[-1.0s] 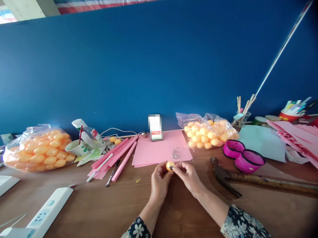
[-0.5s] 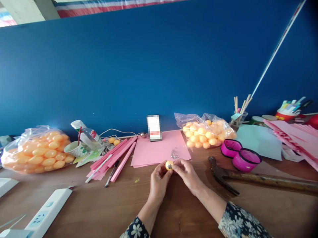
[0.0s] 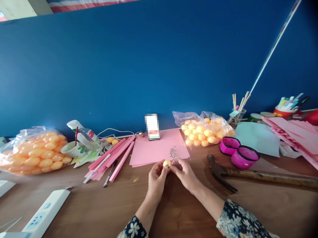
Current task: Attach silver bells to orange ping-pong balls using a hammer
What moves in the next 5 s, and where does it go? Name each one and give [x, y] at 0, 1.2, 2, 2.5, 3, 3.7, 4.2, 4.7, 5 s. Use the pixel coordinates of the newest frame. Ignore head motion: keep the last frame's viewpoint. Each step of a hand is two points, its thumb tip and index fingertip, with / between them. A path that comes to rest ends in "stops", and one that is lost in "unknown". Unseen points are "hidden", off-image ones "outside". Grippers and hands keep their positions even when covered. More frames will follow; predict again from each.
orange ping-pong ball with silver pieces: [167, 165] [169, 168] [163, 167] [161, 166] [164, 166] [167, 169] stops
claw hammer with wooden handle: [252, 176] [252, 176] [222, 206] [204, 190] [200, 200] [203, 202] [202, 202] [205, 200] [204, 200]
left hand: [167, 166]/[166, 161] [169, 169]/[167, 163] [160, 167]/[160, 160] [165, 169]/[159, 159] [168, 171]/[163, 160] [170, 174]/[168, 162] [170, 172]/[165, 161] stops
right hand: [171, 166]/[173, 166] [252, 180]/[235, 168] [215, 203]/[204, 185] [195, 170]/[190, 172] [191, 183]/[189, 192] [192, 181]/[189, 188] [192, 181]/[189, 188] [196, 179]/[190, 182] [194, 179]/[188, 183]

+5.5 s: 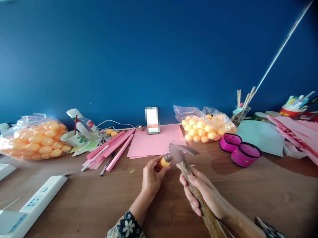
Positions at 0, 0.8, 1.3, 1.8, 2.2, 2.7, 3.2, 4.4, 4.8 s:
claw hammer with wooden handle: [198, 196] [199, 195] [201, 195] [199, 195] [221, 201] [253, 193] [259, 191] [256, 187] [256, 187]
right hand: [188, 173]/[183, 181] [189, 173]/[185, 181] [189, 173]/[185, 177] [188, 173]/[185, 178] [202, 179]/[193, 174] [234, 184]/[225, 170] [241, 183]/[232, 171] [174, 140]/[173, 143] [167, 151]/[167, 154]

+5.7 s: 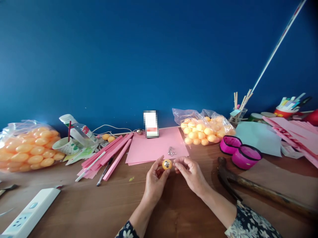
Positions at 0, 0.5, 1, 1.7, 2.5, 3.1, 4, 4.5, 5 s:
left hand: [169, 169]/[164, 156] [170, 168]/[166, 159] [171, 170]/[168, 160] [171, 170]/[168, 161] [171, 171]/[168, 161] [171, 171]/[168, 162] [171, 171]/[169, 163] [170, 170]/[169, 161] [169, 167]/[167, 161]

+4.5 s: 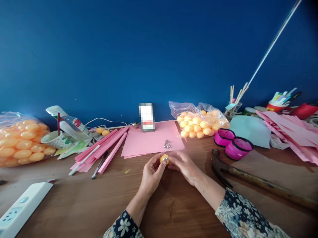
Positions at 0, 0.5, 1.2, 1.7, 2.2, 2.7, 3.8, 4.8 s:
tiny silver bell: hidden hidden hidden hidden [173, 149] [172, 152] [166, 158] [167, 157]
left hand: [166, 162]/[164, 154] [164, 160]/[162, 154] [167, 164]/[164, 155] [167, 164]/[165, 155] [163, 161]/[160, 150] [163, 159]/[159, 150] [159, 158]/[157, 150] [159, 157]/[160, 151]
right hand: [170, 157]/[169, 157] [170, 155]/[169, 154] [173, 149]/[172, 151] [174, 149]/[170, 149] [176, 151]/[172, 150] [174, 152]/[170, 150] [170, 159]/[168, 160] [170, 158]/[168, 159]

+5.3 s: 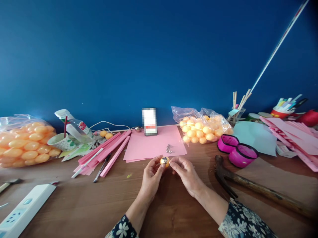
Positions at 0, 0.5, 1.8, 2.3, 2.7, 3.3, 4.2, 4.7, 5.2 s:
right hand: [172, 162]/[171, 164] [171, 163]/[170, 165] [171, 163]/[170, 165] [171, 163]/[170, 165] [170, 163]/[170, 166] [170, 163]/[171, 165] [182, 151]/[181, 153] [188, 154]/[186, 155] [175, 152]/[172, 150]

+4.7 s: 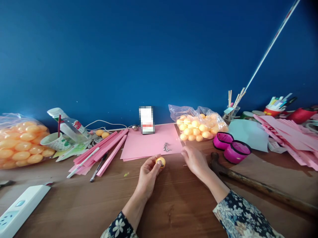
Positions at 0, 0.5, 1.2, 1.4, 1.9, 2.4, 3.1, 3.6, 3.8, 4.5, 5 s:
tiny silver bell: hidden hidden [174, 153] [172, 155] [168, 158] [167, 159] [166, 159] [167, 159] [167, 159] [165, 159] [165, 161]
right hand: [184, 152]/[183, 153] [172, 150]/[169, 148] [176, 153]/[176, 154] [173, 155]/[174, 159] [170, 157]/[169, 160] [169, 160]/[168, 161] [169, 159]/[168, 162] [169, 159]/[169, 160] [170, 158]/[170, 160] [168, 161]/[168, 163] [167, 161]/[167, 164]

